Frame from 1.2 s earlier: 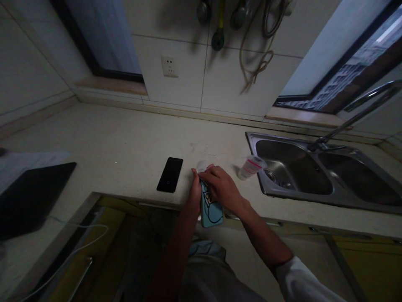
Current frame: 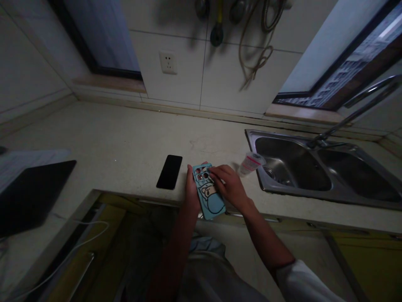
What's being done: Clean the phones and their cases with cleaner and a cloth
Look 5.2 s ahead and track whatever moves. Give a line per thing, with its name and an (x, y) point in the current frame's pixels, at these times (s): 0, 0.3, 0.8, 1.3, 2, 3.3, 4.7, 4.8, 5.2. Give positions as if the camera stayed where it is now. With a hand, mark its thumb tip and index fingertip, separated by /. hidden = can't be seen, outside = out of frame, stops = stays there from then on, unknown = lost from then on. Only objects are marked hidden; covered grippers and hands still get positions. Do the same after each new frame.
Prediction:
black smartphone: (170, 172) (170, 172) (170, 172) (170, 172) (170, 172) (196, 178) (200, 183) stops
light blue cartoon phone case: (209, 192) (200, 185) (201, 190) (198, 180) (205, 187) (210, 181) (200, 184) stops
small white cloth: (211, 173) (205, 196) (214, 190) (217, 203) (223, 172) stops
left hand: (192, 165)/(206, 164) (183, 165)/(198, 163) (183, 167)/(197, 163) (174, 169)/(188, 160) (197, 166)/(190, 162) (204, 175)/(191, 161) (192, 167)/(193, 166) (193, 166)/(195, 165) (192, 166)/(189, 162)
right hand: (213, 178)/(206, 172) (205, 214)/(197, 213) (219, 194)/(214, 192) (222, 203)/(218, 204) (226, 185)/(222, 177) (214, 180)/(212, 176) (206, 203)/(206, 190) (207, 202)/(208, 190) (209, 197)/(209, 188)

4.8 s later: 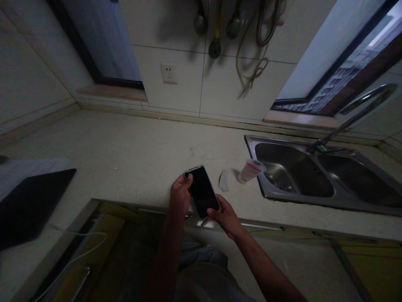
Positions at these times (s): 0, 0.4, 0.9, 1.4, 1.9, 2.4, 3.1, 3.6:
black smartphone: (202, 191) (202, 191) (206, 184) (208, 181) (205, 179) (207, 182) stops
light blue cartoon phone case: (202, 192) (203, 192) (206, 185) (208, 183) (205, 181) (207, 184) stops
left hand: (193, 174)/(195, 173) (192, 174)/(189, 170) (203, 174)/(199, 170) (207, 176)/(202, 172) (207, 179)/(200, 176) (208, 184)/(199, 174) (200, 183)/(199, 179) (199, 187)/(199, 190)
right hand: (208, 210)/(208, 198) (210, 205)/(210, 195) (212, 198)/(212, 192) (213, 188)/(210, 189) (208, 184)/(210, 190) (209, 194)/(216, 198) (215, 197)/(224, 210) (222, 192)/(230, 204)

